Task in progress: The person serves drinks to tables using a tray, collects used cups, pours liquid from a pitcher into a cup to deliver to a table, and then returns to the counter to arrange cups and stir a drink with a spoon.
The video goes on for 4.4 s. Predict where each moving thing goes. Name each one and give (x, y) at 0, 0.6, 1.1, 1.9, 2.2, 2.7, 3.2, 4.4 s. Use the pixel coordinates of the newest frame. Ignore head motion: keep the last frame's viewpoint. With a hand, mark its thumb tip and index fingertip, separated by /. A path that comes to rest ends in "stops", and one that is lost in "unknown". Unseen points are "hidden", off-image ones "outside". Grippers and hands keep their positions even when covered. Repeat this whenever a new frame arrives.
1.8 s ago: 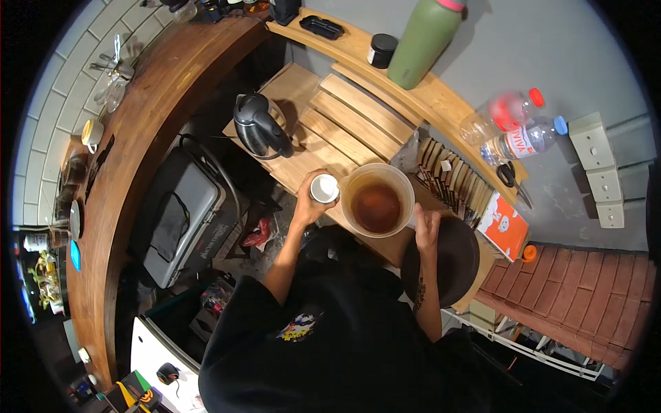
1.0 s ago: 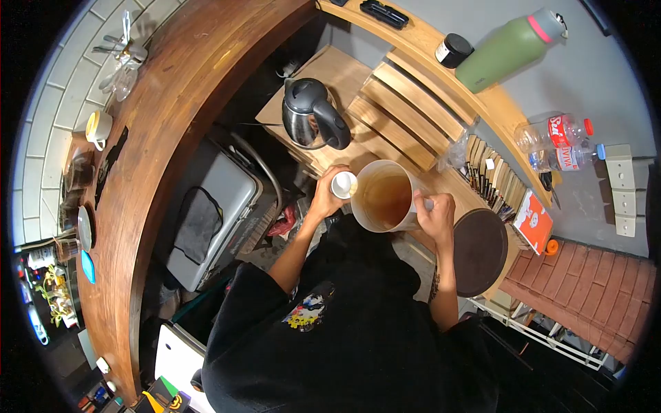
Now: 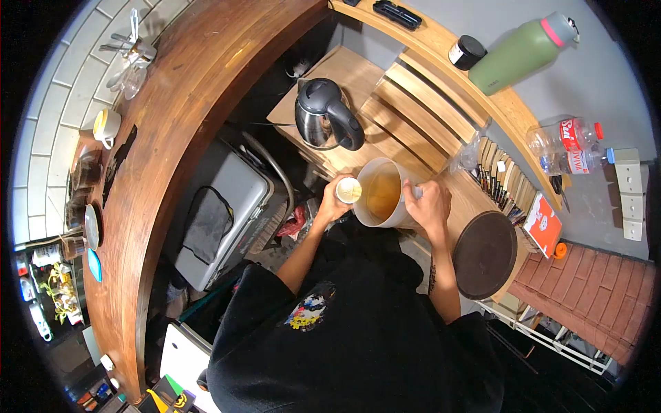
translucent plastic pitcher: (384, 193) (387, 194) (386, 193) (389, 193) (414, 195) (455, 202) (467, 215) (486, 236)
small paper cup: (348, 190) (348, 190) (348, 190) (351, 190) (364, 186) (391, 186) (399, 206) (495, 262)
left hand: (360, 199)/(355, 176) (360, 200)/(355, 175) (359, 198)/(355, 175) (362, 197)/(358, 175) (377, 200)/(375, 173) (407, 201)/(407, 175) (411, 222)/(413, 195) (496, 276)/(502, 259)
right hand: (403, 179)/(417, 199) (403, 178)/(417, 199) (406, 179)/(418, 198) (411, 179)/(423, 198) (444, 183)/(451, 201) (490, 203)/(483, 209) (496, 217)/(488, 228) (480, 295)/(479, 298)

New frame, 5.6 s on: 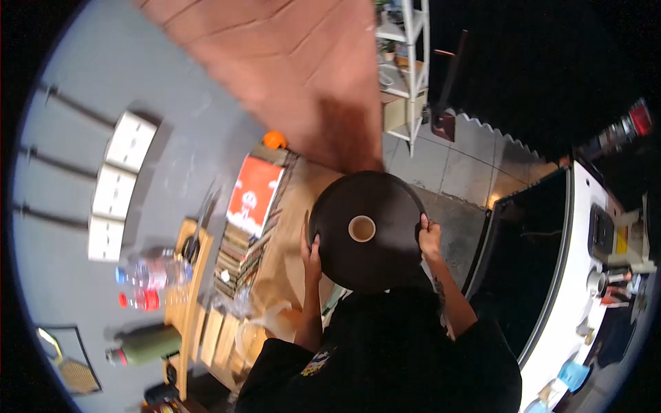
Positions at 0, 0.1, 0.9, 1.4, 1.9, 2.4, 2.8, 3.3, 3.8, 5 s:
small paper cup: (362, 228) (381, 216) (523, 117) (556, 98) (587, 119) (611, 147) (624, 182) (636, 223) (641, 253) hidden
round dark brown serving tray: (368, 231) (386, 221) (522, 126) (553, 102) (584, 120) (608, 147) (622, 184) (634, 223) (639, 252) hidden
left hand: (316, 234)/(306, 221) (336, 215)/(330, 202) (502, 92)/(496, 84) (544, 71)/(545, 68) (581, 96)/(583, 95) (609, 128)/(611, 129) (626, 168)/(627, 171) (641, 210)/(641, 212) (645, 235)/(645, 232) unknown
right hand: (423, 212)/(420, 226) (445, 207)/(440, 222) (555, 147)/(549, 157) (575, 136)/(569, 141) (598, 151)/(591, 152) (615, 175)/(610, 176) (625, 207)/(621, 205) (632, 245)/(629, 242) (637, 276)/(633, 276) unknown

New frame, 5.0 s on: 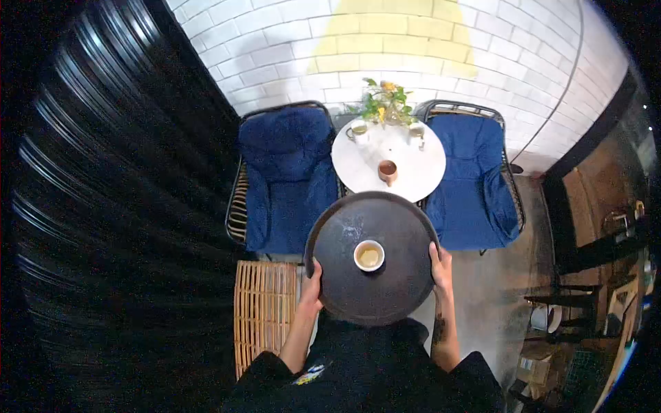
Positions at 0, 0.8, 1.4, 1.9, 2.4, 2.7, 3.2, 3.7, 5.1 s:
small paper cup: (369, 255) (337, 176) (341, 153) (350, 152) (357, 117) (369, 116) (396, 135) (387, 156) hidden
round dark brown serving tray: (372, 258) (348, 182) (348, 162) (354, 160) (359, 160) (349, 160) (324, 155) (334, 153) (385, 165)
brown ceramic mug: (387, 170) (398, 169) (405, 169) (420, 160) (414, 135) (414, 135) (414, 135) (414, 135) (460, 146)
left hand: (314, 258)/(323, 256) (303, 191)/(311, 198) (307, 161)/(313, 173) (314, 156)/(318, 169) (319, 156)/(323, 168) (311, 156)/(313, 169) (292, 156)/(294, 168) (299, 153)/(301, 165) (347, 151)/(346, 163)
right hand: (433, 240)/(424, 244) (394, 178)/(402, 168) (394, 171)/(410, 161) (414, 159)/(431, 147) (352, 141)/(357, 120) (363, 136)/(371, 121) (390, 150)/(401, 139) (380, 169)/(391, 157) (465, 176)/(460, 180)

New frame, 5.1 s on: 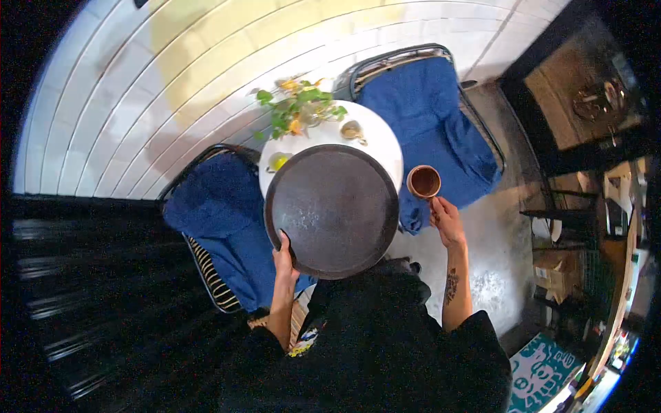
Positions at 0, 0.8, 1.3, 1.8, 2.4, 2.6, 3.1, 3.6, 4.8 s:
round dark brown serving tray: (332, 212) (518, 293) (554, 282) (568, 239) (545, 230) (540, 237) (535, 249) (535, 245) (539, 328)
brown ceramic mug: (423, 182) (561, 315) (591, 292) (610, 264) (573, 238) (559, 239) hidden hidden (571, 342)
left hand: (280, 228)/(287, 229) (509, 270)/(498, 269) (558, 253)/(546, 251) (571, 213)/(559, 213) (546, 212)/(530, 217) (540, 220)/(526, 227) (534, 234)/(522, 240) (534, 229)/(522, 235) (560, 304)/(551, 295)
right hand: (435, 196)/(430, 203) (533, 315)/(526, 318) (565, 298)/(559, 299) (590, 277)/(586, 277) (560, 249)/(558, 248) (550, 246)/(549, 245) (549, 243)/(549, 244) (552, 242)/(552, 242) (551, 339)/(548, 336)

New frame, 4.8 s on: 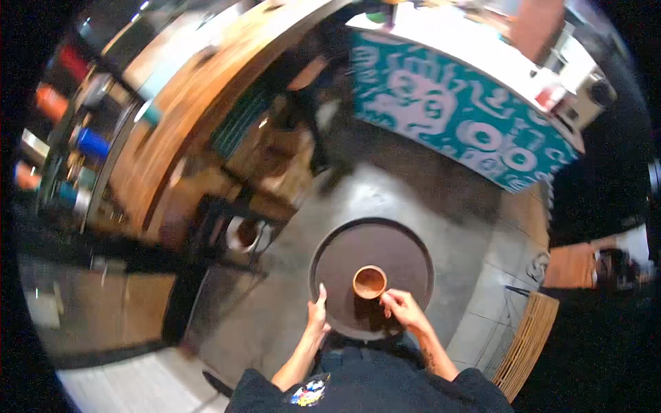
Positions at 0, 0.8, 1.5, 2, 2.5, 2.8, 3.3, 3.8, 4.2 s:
round dark brown serving tray: (372, 279) (570, 194) (612, 171) (619, 163) (613, 138) (603, 117) (581, 84) (553, 51) (530, 30)
brown ceramic mug: (370, 282) (529, 208) (587, 185) (601, 176) (598, 150) (590, 128) (570, 95) (543, 64) (518, 46)
left hand: (320, 284)/(318, 291) (513, 180)/(504, 189) (577, 160)/(567, 164) (593, 157)/(585, 161) (590, 135)/(583, 139) (582, 116)/(582, 120) (564, 93)/(564, 97) (538, 65)/(539, 67) (517, 47)/(517, 50)
right hand: (383, 293)/(382, 301) (580, 238)/(581, 235) (602, 209)/(604, 212) (611, 195)/(615, 192) (608, 165)/(612, 160) (598, 140)/(600, 134) (576, 96)/(574, 89) (549, 64)/(545, 57) (521, 45)/(517, 41)

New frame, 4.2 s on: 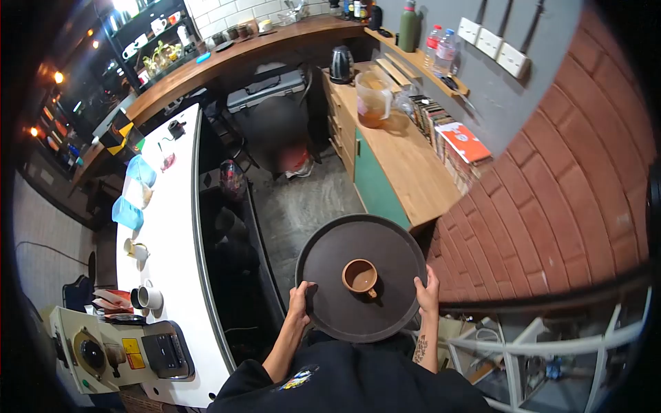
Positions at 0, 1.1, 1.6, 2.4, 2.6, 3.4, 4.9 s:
round dark brown serving tray: (360, 278) (409, 137) (410, 148) (342, 148) hidden hidden hidden
brown ceramic mug: (359, 276) (403, 175) (411, 170) (234, 192) (187, 221) (163, 280) (161, 263)
white ceramic mug: (150, 297) (150, 297) (150, 297) (150, 297) (150, 297) (150, 297) (125, 277)
left hand: (310, 278)/(316, 281) (371, 166)/(373, 177) (375, 168)/(359, 182) (239, 199)/(225, 197) (197, 224)/(176, 224) (157, 296)/(151, 309) (127, 270)/(117, 271)
right hand: (415, 277)/(423, 258) (432, 184)/(435, 176) (416, 176)/(411, 181) (245, 190)/(251, 196) (196, 216)/(203, 220) (163, 267)/(171, 267) (161, 249)/(169, 251)

